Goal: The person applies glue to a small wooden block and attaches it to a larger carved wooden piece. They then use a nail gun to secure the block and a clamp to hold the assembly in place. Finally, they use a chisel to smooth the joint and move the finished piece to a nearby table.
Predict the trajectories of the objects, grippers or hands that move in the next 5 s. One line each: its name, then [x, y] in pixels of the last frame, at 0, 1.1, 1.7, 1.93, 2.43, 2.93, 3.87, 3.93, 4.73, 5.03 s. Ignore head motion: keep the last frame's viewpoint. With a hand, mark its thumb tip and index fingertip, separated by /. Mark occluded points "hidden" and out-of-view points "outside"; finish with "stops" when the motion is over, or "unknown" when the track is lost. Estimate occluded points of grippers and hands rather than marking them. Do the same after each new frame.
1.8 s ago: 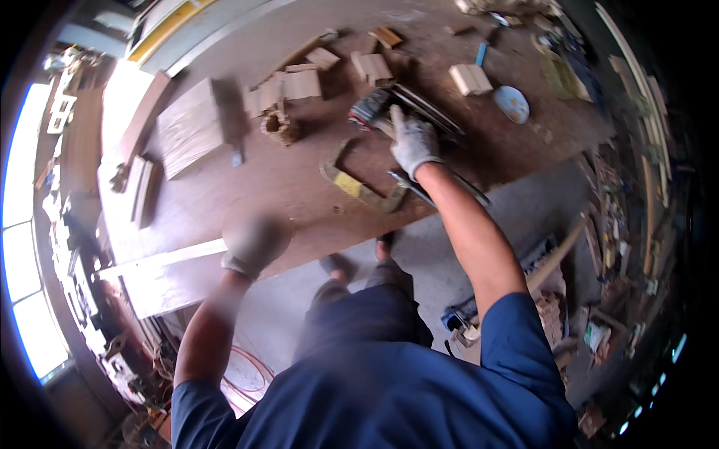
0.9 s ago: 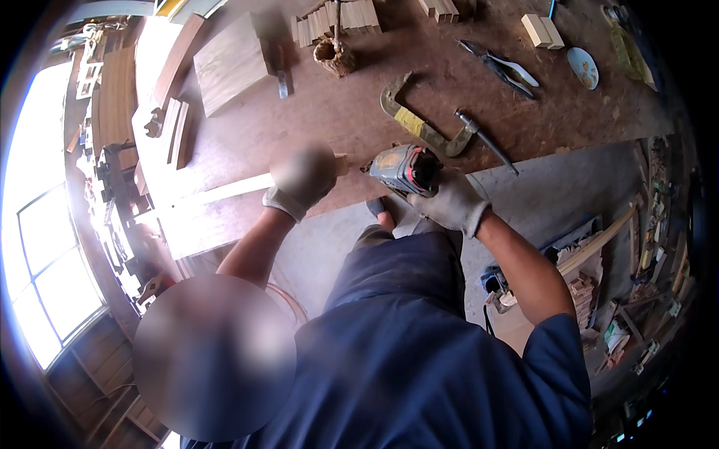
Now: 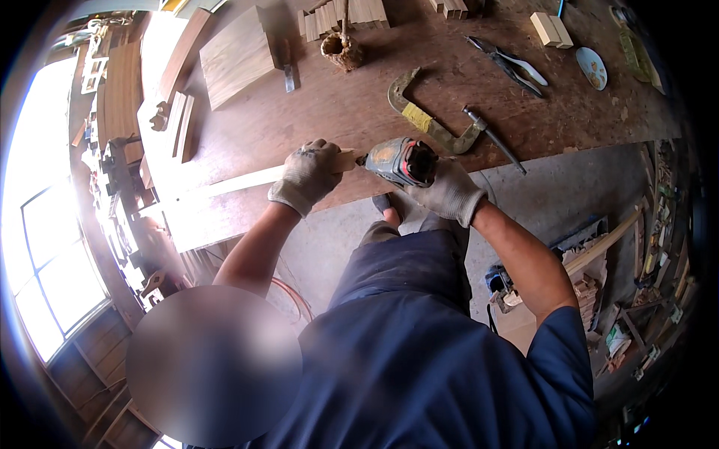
gray and red pneumatic nail gun: [402, 163] [405, 160] [404, 164] [415, 162] [436, 143] [358, 129] [293, 121] [294, 121] [290, 104] [285, 122]
long carved wooden piece: [245, 181] [246, 181] [245, 181] [246, 182] [241, 181] [238, 182] [246, 176] [246, 175] [272, 160] [280, 155]
left hand: [336, 167]/[335, 153] [336, 167]/[335, 155] [337, 167]/[335, 157] [337, 166]/[336, 158] [342, 170]/[335, 146] [324, 170]/[314, 152] [350, 166]/[337, 146] [350, 167]/[338, 146] [411, 153]/[404, 143] [419, 131]/[418, 125]
right hand: [409, 185]/[409, 178] [410, 184]/[408, 170] [409, 188]/[408, 173] [419, 187]/[416, 170] [443, 171]/[431, 148] [371, 161]/[372, 139] [314, 144]/[324, 129] [315, 144]/[325, 129] [304, 125]/[314, 105] [302, 141]/[310, 123]

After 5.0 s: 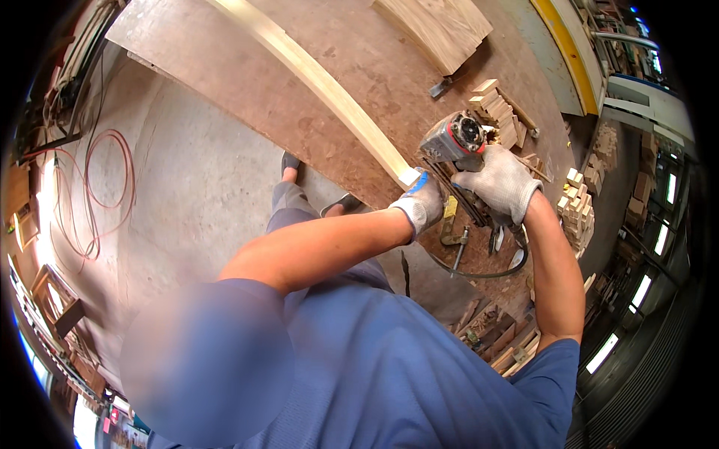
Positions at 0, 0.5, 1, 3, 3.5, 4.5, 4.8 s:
gray and red pneumatic nail gun: [455, 144] [448, 144] [433, 136] [417, 140] [525, 218] [483, 226] [484, 234]
long carved wooden piece: [315, 76] [315, 77] [319, 78] [320, 76] [304, 63] [314, 88] [291, 92]
left hand: [432, 203]/[430, 195] [444, 193]/[445, 188] [439, 196]/[438, 186] [433, 205]/[435, 198] [418, 190]/[419, 185] [375, 182]/[386, 174] [355, 205]/[372, 198]
right hand: [460, 181]/[460, 168] [459, 181]/[458, 166] [456, 170]/[455, 155] [448, 168]/[454, 157] [506, 246]/[510, 225] [458, 230]/[472, 226] [372, 217]/[365, 210]

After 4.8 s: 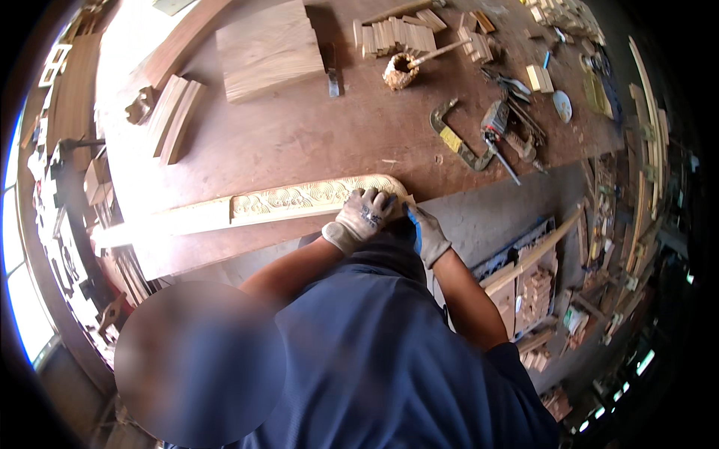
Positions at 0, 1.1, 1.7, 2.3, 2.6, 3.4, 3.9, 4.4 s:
long carved wooden piece: [264, 208] [269, 211] [267, 210] [274, 211] [272, 211] [296, 199] [277, 204] [277, 204]
metal C-clamp with yellow label: [451, 139] [451, 139] [451, 139] [451, 139] [451, 139] [451, 139] [451, 139] [432, 136]
left hand: [382, 218]/[390, 199] [342, 226]/[338, 182] [344, 223]/[336, 176] [299, 225]/[289, 187] [297, 223]/[290, 188] [327, 215]/[318, 177] [324, 213]/[315, 181] [340, 238]/[335, 237]
right hand: [406, 208]/[400, 207] [393, 220]/[388, 219] [394, 217]/[388, 217] [390, 224]/[385, 222] [387, 222]/[385, 221] [422, 216]/[420, 217] [482, 165]/[490, 150] [464, 168]/[469, 178]

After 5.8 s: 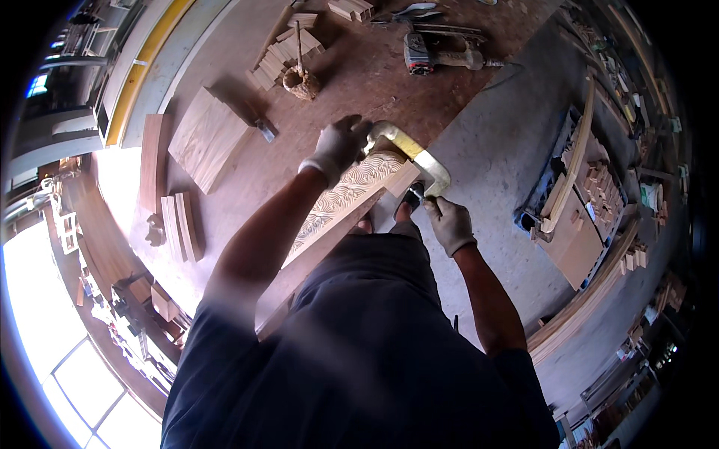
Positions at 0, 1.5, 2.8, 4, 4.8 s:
long carved wooden piece: [317, 220] [298, 225] [308, 223] [297, 223] [305, 217]
left hand: [375, 135]/[367, 132] [368, 195]/[352, 152] [362, 197]/[352, 144] [371, 199]/[354, 149] [375, 192]/[356, 143]
right hand: [426, 203]/[430, 203] [416, 198]/[413, 204] stops

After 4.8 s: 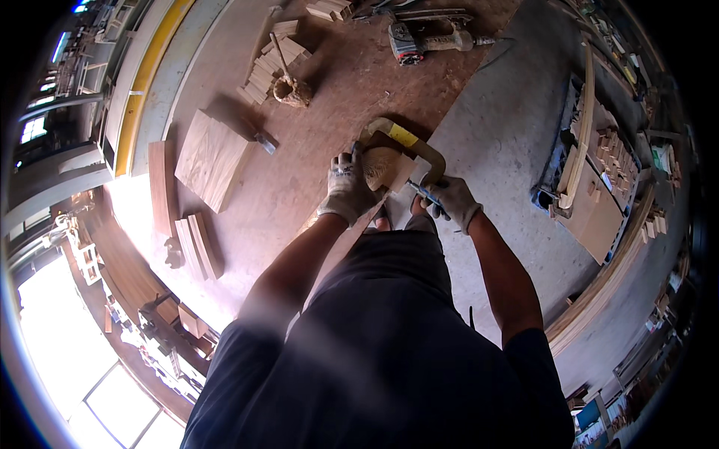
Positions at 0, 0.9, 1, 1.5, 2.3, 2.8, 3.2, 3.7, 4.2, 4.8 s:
long carved wooden piece: [315, 224] [302, 229] [303, 231] [292, 251] [311, 227] stops
small wooden block: hidden [244, 97] [244, 97] [244, 97] [265, 97] [264, 123] [327, 152] [342, 150] [347, 147] [351, 144]
left hand: [382, 190]/[356, 143] [379, 188]/[349, 140] [380, 188]/[348, 140] [379, 187]/[350, 144] [264, 116]/[261, 99] [260, 132]/[256, 126] [319, 167]/[311, 159] [341, 155]/[347, 146] [350, 152]/[354, 144] [355, 162]/[346, 145]

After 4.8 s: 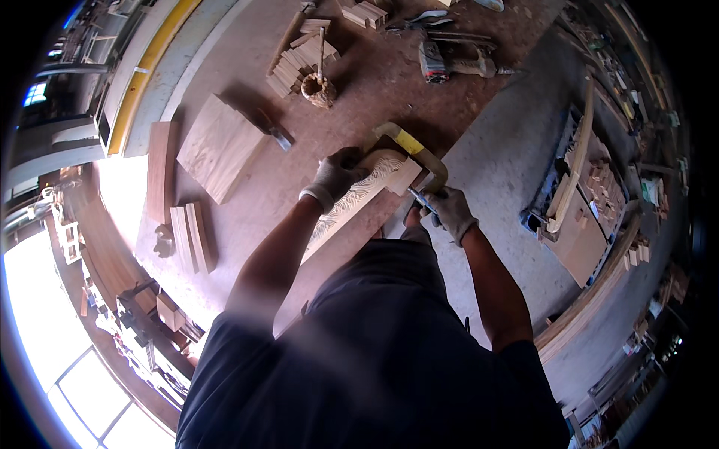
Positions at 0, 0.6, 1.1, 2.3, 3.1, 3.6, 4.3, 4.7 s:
metal C-clamp with yellow label: [409, 143] [411, 142] [411, 142] [415, 144] [418, 152] stops
left hand: [369, 169]/[360, 151] [369, 136]/[370, 139] [397, 121]/[394, 118] [420, 153]/[408, 140] stops
right hand: [426, 195]/[425, 200] [424, 195]/[425, 199] [425, 195]/[425, 197] [425, 193]/[424, 198] [448, 225]/[456, 222] [459, 221]/[450, 230] [456, 236]/[462, 227] [457, 236]/[463, 229]

